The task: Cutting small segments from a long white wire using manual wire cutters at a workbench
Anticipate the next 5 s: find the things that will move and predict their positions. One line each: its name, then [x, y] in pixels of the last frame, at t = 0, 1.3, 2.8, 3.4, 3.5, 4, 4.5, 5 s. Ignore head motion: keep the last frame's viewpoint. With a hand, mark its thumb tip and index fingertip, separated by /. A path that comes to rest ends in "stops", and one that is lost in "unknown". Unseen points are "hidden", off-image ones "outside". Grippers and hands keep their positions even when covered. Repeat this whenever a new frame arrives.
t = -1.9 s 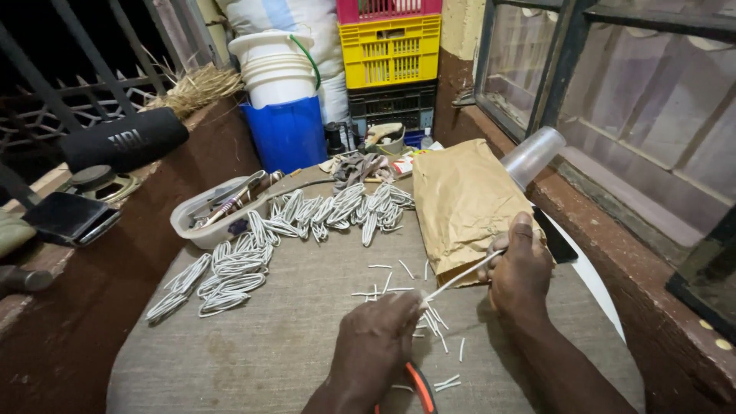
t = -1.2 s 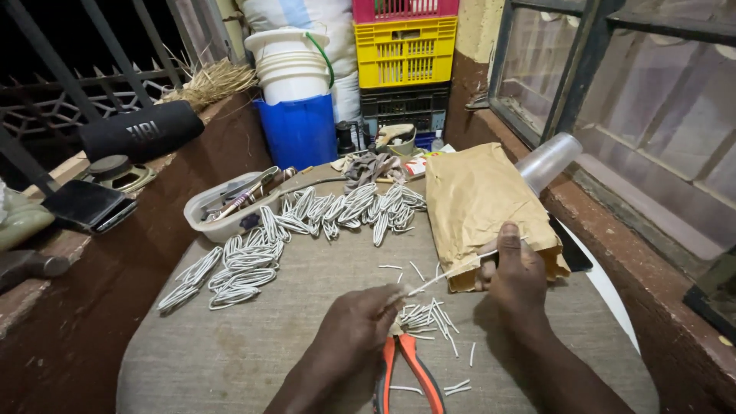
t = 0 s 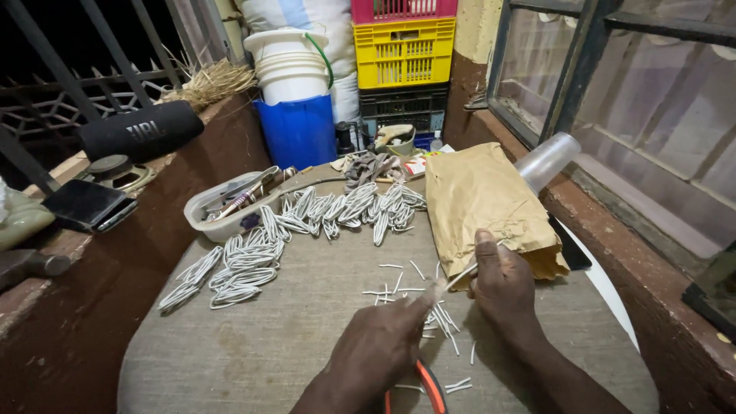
orange-handled wire cutters: [422, 373] [402, 339] [401, 287] [402, 285] [404, 285] [412, 288] [404, 291] [423, 279]
long white wire: [458, 277] [378, 277] [363, 263] [369, 262] [369, 262] [377, 266] [373, 267] [368, 260]
left hand: [421, 328]/[445, 283] [372, 286]/[379, 297] [365, 266]/[369, 256] [371, 268]/[374, 257] [369, 269]/[374, 259] [369, 283]/[380, 261] [371, 272]/[384, 265] [366, 272]/[383, 254]
right hand: [481, 235]/[470, 276] [406, 330]/[422, 323] [411, 305]/[405, 290] [409, 299]/[411, 288] [410, 302]/[427, 275] [410, 302]/[423, 305] [395, 300]/[419, 331] [419, 295]/[415, 290]

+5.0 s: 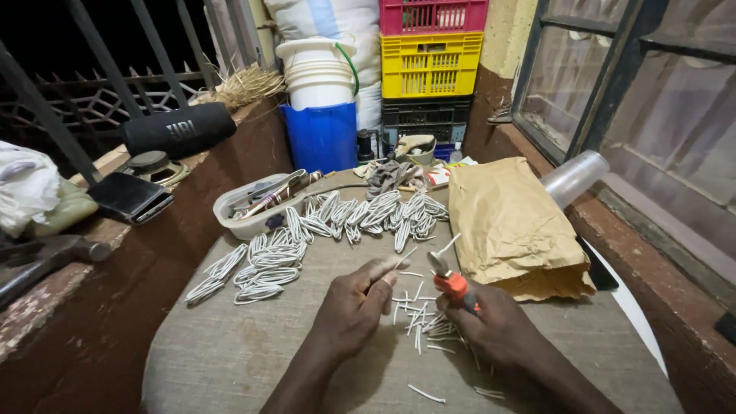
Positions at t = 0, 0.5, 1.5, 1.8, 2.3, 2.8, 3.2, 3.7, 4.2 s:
orange-handled wire cutters: [454, 286] [444, 298] [449, 289] [444, 286] [448, 292] [445, 299] [442, 300] [444, 298] [439, 304]
long white wire: [394, 266] [402, 270] [412, 273] [409, 272] [400, 276] [406, 272] [414, 279] stops
left hand: [392, 277]/[409, 261] [400, 280]/[407, 294] [403, 284]/[404, 288] [405, 280]/[399, 286] [394, 285]/[415, 284] [405, 281]/[412, 293] [411, 288]/[415, 302] [410, 290]/[418, 284] [408, 287]/[410, 290]
right hand: [441, 304]/[437, 299] [439, 310]/[444, 304] [431, 304]/[441, 294] [429, 300]/[422, 286] [428, 305]/[423, 317] [433, 315]/[431, 309] [429, 313]/[429, 298] [426, 310]/[435, 302] [423, 314]/[437, 349]

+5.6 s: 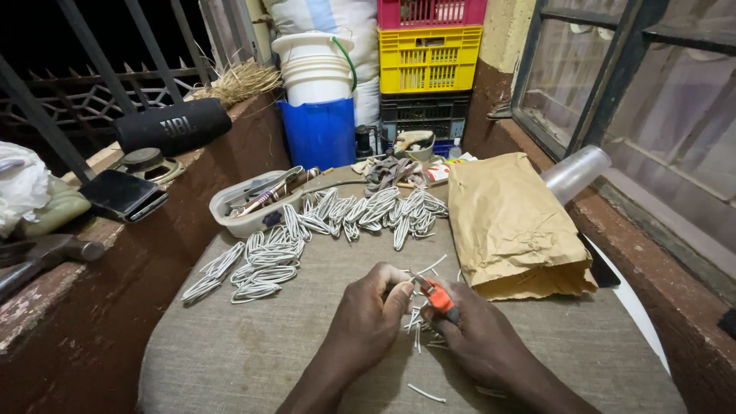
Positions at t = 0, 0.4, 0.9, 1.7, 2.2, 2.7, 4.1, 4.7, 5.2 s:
orange-handled wire cutters: [440, 299] [455, 289] [453, 283] [451, 306] [454, 315] [455, 328] [440, 311] [436, 314] [442, 310]
long white wire: [416, 276] [422, 270] [424, 261] [402, 272] [405, 293] [385, 316] [414, 293] [413, 300] [421, 299]
left hand: [408, 285]/[412, 293] [399, 297]/[419, 276] [408, 285]/[402, 289] [388, 293]/[414, 278] [399, 298]/[409, 288] [369, 291]/[372, 281] [408, 290]/[412, 297] [415, 292]/[409, 301] [418, 295]/[414, 306]
right hand: [432, 315]/[433, 309] [433, 302]/[432, 307] [431, 291]/[437, 301] [436, 326]/[424, 342] [442, 338]/[430, 361] [464, 367]/[439, 377] [426, 326]/[429, 313] [414, 322]/[410, 314] [409, 312]/[432, 325]

